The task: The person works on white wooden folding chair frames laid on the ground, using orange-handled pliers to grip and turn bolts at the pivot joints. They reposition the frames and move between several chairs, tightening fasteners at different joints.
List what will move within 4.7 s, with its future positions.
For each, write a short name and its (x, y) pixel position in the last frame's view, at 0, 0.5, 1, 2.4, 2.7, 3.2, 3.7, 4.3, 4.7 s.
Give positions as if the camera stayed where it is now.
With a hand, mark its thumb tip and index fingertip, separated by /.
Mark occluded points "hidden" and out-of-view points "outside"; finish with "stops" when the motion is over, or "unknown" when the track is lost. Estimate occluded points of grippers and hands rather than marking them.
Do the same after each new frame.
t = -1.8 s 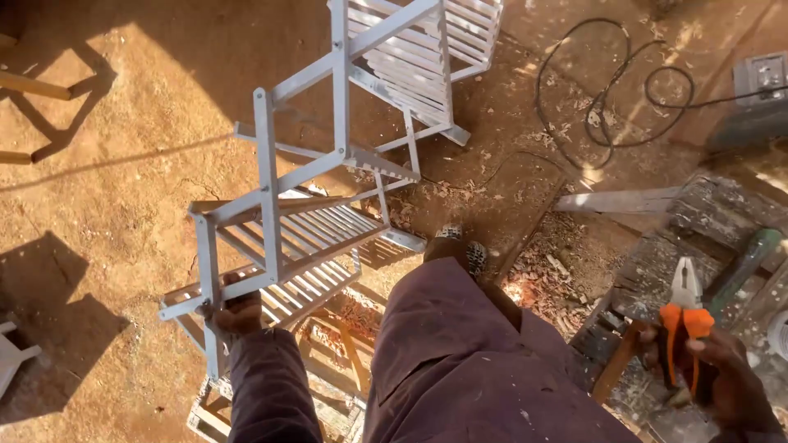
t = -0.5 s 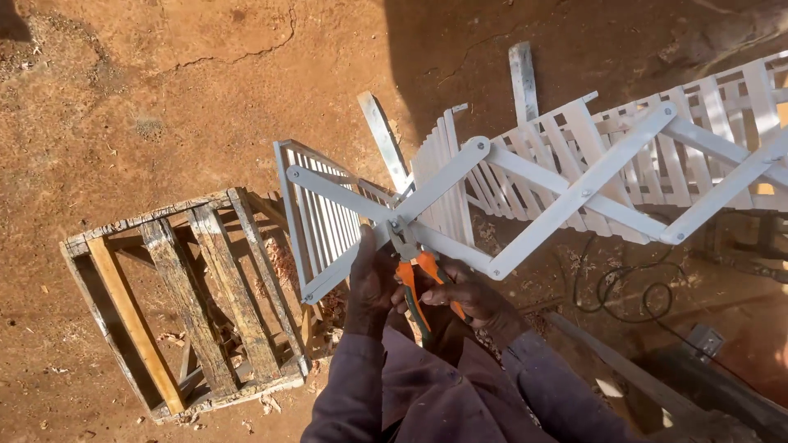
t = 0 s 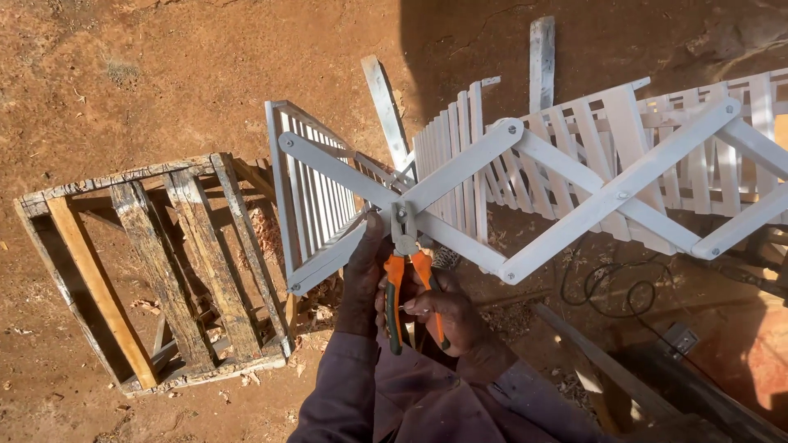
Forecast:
white wooden slatted folding frame: (560, 178) (553, 184) (559, 186) (457, 205) (462, 194) (452, 192) (451, 197) (487, 180) (496, 168)
orange-handled pliers: (409, 265) (414, 259) (426, 264) (478, 225) (449, 271) (450, 243) (471, 291) (521, 266) (465, 272)
left hand: (368, 199)/(416, 210) (378, 216)/(405, 209) (384, 222)/(424, 231) (404, 235)/(382, 215) (403, 243)/(389, 222) (406, 242)/(385, 222) (372, 232)/(395, 221) (375, 229)/(380, 221) (388, 241)/(381, 223)
right hand: (400, 300)/(403, 291) (403, 304)/(387, 281) (431, 312)/(398, 269) (506, 237)/(497, 258) (465, 310)/(443, 305) (474, 278)/(439, 276) (468, 298)/(468, 276) (538, 294)/(506, 281) (492, 315)/(441, 295)

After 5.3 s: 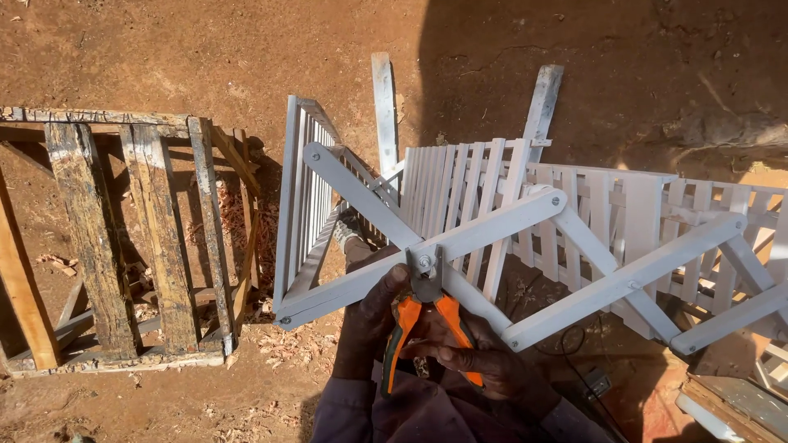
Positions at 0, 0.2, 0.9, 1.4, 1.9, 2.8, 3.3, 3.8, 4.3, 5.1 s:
white wooden slatted folding frame: (548, 234) (545, 232) (548, 232) (536, 229) (525, 227) (496, 239) (498, 230) (491, 239) (463, 243) (478, 233)
orange-handled pliers: (427, 308) (426, 305) (436, 310) (441, 311) (425, 312) (441, 310) (450, 312) (462, 328) (542, 295) (520, 290)
left hand: (405, 267)/(424, 272) (415, 271)/(413, 274) (401, 285)/(407, 260) (394, 285)/(386, 249) (404, 278)/(392, 251) (391, 265)/(423, 266) (413, 263)/(405, 239) (400, 262)/(422, 269) (420, 270)/(391, 264) (435, 262)/(414, 249)
right hand: (440, 349)/(427, 284) (434, 345)/(414, 280) (434, 345)/(400, 348) (452, 353)/(406, 329) (422, 366)/(402, 367) (449, 365)/(403, 331) (452, 369)/(423, 370) (468, 417)/(426, 365) (581, 331)/(532, 305) (558, 331)/(533, 321)

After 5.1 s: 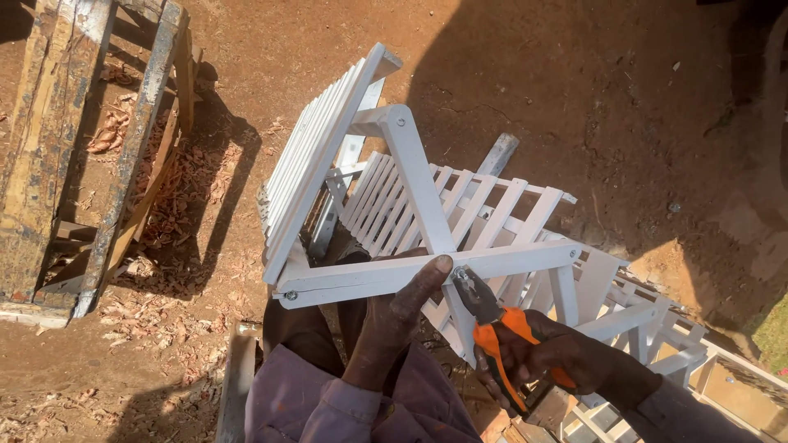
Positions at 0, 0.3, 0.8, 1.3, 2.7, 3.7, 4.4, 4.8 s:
white wooden slatted folding frame: (511, 265) (512, 268) (521, 270) (524, 277) (561, 308) (525, 301) stops
orange-handled pliers: (499, 327) (463, 347) (493, 363) (442, 355) (387, 313) (423, 336) (336, 305) (307, 290)
left hand: (442, 279)/(447, 261) (431, 279)/(442, 264) (429, 273)/(437, 272) (350, 321)/(362, 295) (483, 304)/(443, 256) (462, 300)/(436, 253) stops
right hand: (529, 374)/(503, 359) (467, 404)/(424, 383) (487, 414)/(437, 358) (445, 412)/(399, 350) (389, 326)/(366, 322) (410, 360)/(374, 341) (334, 356)/(333, 332) (249, 352)/(252, 317)

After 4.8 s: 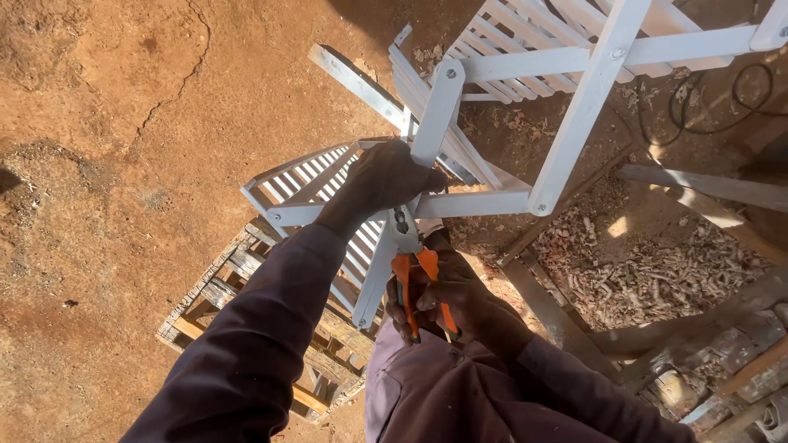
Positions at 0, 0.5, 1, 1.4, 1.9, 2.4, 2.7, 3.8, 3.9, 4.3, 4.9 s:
orange-handled pliers: (415, 263) (445, 237) (443, 247) (417, 265) (451, 234) (452, 242) (450, 242) (428, 263) (438, 253) (450, 242) (440, 256)
right hand: (420, 322)/(406, 305) (475, 262)/(467, 250) (464, 274)/(459, 273) (418, 314)/(392, 307) (503, 269)/(478, 253) (517, 270)/(472, 257) (482, 261)/(469, 248) (433, 313)/(430, 276) (457, 299)/(449, 264) (477, 270)/(462, 235) (460, 287)/(438, 269)

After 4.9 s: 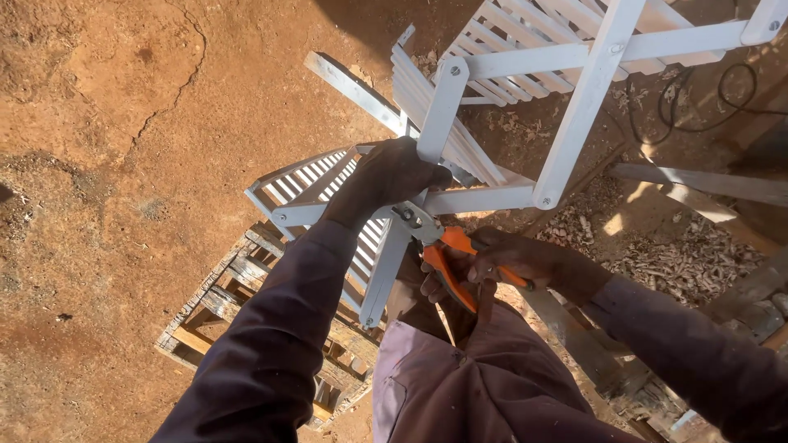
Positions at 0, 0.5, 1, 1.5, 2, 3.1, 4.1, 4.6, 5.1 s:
white wooden slatted folding frame: (511, 92) (507, 97) (512, 99) (511, 101) (512, 97) (514, 94) (580, 51) (586, 51) (586, 47)
orange-handled pliers: (446, 247) (436, 260) (446, 247) (450, 250) (427, 261) (421, 263) (576, 246) (719, 155) (675, 101)
left hand: (454, 184)/(434, 173) (455, 179)/(431, 171) (456, 182)/(435, 176) (457, 181)/(428, 166) (456, 180)/(426, 162) (458, 183)/(424, 164) (451, 144)/(410, 164) (595, 30)/(569, 72) (548, 35)/(559, 67)
right hand: (467, 277)/(444, 261) (440, 304)/(428, 281) (469, 273)/(463, 267) (469, 288)/(464, 263) (441, 308)/(436, 302) (418, 315)/(408, 285) (571, 291)/(544, 259) (698, 219)/(658, 174) (703, 160)/(674, 156)

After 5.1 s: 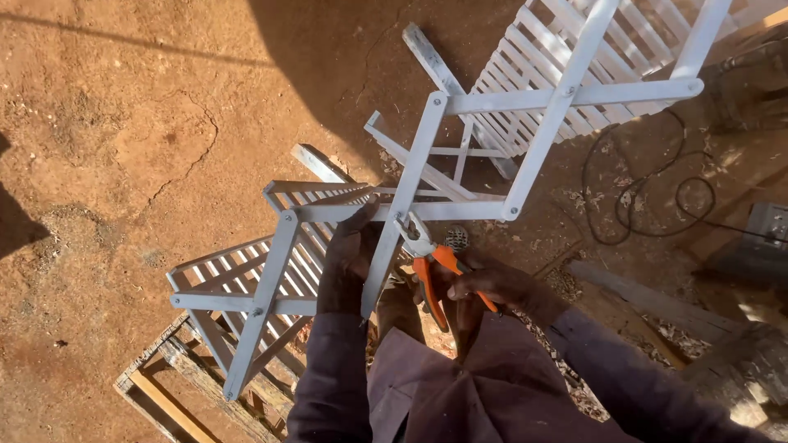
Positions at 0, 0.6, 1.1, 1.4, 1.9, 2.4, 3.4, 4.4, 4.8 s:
white wooden slatted folding frame: (412, 203) (409, 195) (398, 188) (401, 195) (388, 194) (371, 203) (377, 202) (388, 205) (388, 205)
orange-handled pliers: (433, 261) (422, 243) (419, 264) (418, 281) (398, 293) (355, 293) (383, 270) (356, 297) (433, 283)
left hand: (376, 195)/(398, 213) (389, 196)/(396, 196) (385, 193)/(392, 185) (386, 198)/(394, 188) (368, 200)/(379, 204) (338, 232)/(365, 241) (378, 209)/(393, 219) (337, 244)/(352, 263) (333, 225)/(349, 246)
right hand: (445, 310)/(434, 302) (423, 272)/(409, 270) (416, 293)/(401, 290) (434, 309)/(415, 285) (411, 323)/(391, 311) (364, 285)/(388, 285) (420, 232)/(426, 221) (362, 324)/(392, 347) (430, 317)/(441, 310)

